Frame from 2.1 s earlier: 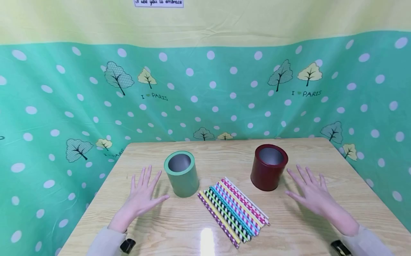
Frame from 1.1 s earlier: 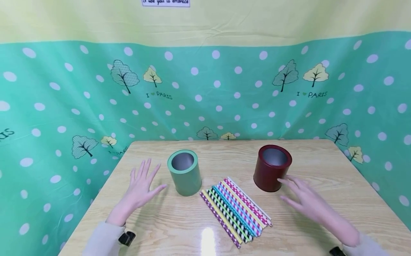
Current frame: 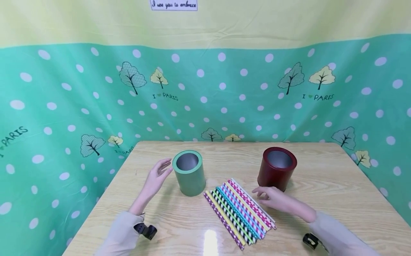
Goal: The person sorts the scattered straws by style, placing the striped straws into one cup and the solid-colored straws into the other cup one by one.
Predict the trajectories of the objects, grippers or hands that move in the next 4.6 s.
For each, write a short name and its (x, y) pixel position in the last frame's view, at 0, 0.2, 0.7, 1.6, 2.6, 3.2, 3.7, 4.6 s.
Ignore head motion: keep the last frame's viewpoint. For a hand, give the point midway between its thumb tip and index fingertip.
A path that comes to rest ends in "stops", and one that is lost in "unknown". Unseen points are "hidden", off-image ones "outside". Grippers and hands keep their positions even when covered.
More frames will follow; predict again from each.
white straw: (253, 200) (253, 200) (253, 200) (254, 200) (233, 171) (220, 154) (211, 141) (196, 158)
right hand: (254, 200) (252, 200) (249, 201) (249, 202) (232, 174) (218, 157) (207, 148) (202, 148)

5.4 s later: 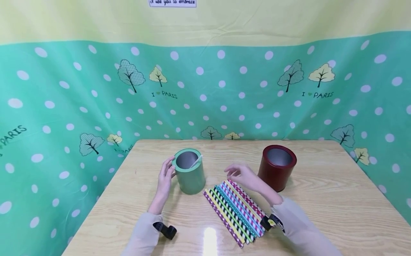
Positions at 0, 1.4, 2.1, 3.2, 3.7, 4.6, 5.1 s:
white straw: hidden hidden (245, 199) (249, 201) (246, 191) (230, 174) (224, 162)
white straw with pink pattern: hidden (252, 201) (248, 179) stops
right hand: (225, 176) (236, 196) (238, 198) (240, 196) (239, 184) (227, 169) (223, 158)

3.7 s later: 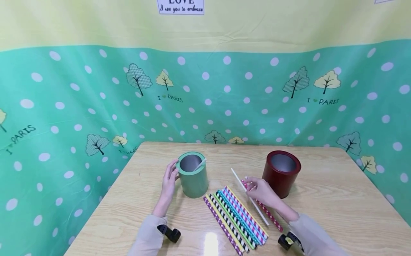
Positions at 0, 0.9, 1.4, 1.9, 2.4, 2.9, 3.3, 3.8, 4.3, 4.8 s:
white straw: (249, 196) (234, 178) (228, 166) (223, 154) (213, 151) (207, 155) (199, 166) stops
right hand: (242, 189) (230, 172) (227, 161) (223, 150) (214, 148) (206, 153) (208, 158) (216, 169) (223, 178) (228, 187)

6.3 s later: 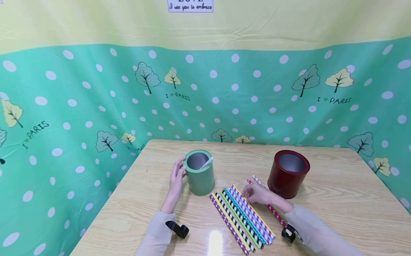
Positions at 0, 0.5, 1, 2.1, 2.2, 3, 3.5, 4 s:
yellow straw: (254, 210) (255, 210) (258, 209) (243, 185) (241, 181) (233, 154) (224, 147) (215, 151)
right hand: (243, 201) (244, 201) (245, 202) (239, 174) (237, 170) (233, 149) (228, 143) (216, 149)

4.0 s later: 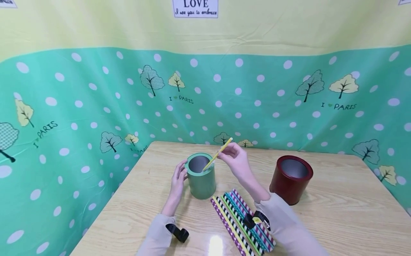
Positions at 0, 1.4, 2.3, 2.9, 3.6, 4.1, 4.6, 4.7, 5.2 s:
yellow straw: (217, 155) (209, 166) stops
light blue straw: (244, 208) (244, 208) (244, 208) (254, 216) (256, 217) (255, 215) (247, 197) (244, 193) (236, 180)
pink and white striped straw: (246, 206) (246, 206) (258, 213) (263, 213) stops
right hand: (218, 152) (237, 196) (241, 206) (242, 209) (242, 213) (243, 209) (240, 191) (238, 187) (232, 174)

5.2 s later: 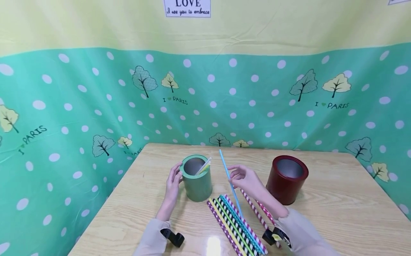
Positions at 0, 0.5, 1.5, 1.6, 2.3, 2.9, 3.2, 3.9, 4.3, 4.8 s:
light blue straw: (231, 183) (227, 169) (224, 154) (222, 154) (212, 157) (204, 167) stops
right hand: (227, 176) (224, 166) (222, 154) (221, 153) (211, 157) (212, 161) (215, 175) (225, 202) (228, 210) (231, 213)

